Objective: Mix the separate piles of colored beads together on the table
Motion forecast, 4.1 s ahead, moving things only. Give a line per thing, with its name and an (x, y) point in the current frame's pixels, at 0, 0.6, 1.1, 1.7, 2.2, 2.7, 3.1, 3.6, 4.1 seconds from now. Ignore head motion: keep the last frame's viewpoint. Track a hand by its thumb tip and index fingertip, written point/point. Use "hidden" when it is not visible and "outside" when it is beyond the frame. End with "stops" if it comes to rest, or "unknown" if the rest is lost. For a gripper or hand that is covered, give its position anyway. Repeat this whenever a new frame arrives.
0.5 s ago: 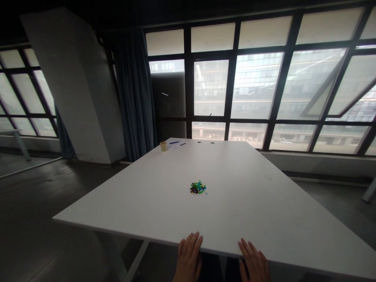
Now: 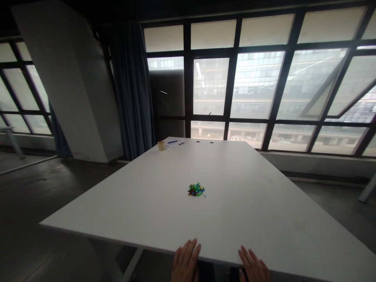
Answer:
small blue bead: (205, 196) (205, 196) (205, 197) (213, 188) (216, 187) (216, 188) (216, 187) stops
left hand: (187, 262)/(200, 247) (217, 231)/(216, 211) (208, 208)/(212, 202) (213, 190)/(214, 191) (216, 187)/(216, 189) (217, 187)/(217, 192) (217, 186)/(218, 192) (201, 184)/(203, 184) (204, 189)/(206, 191)

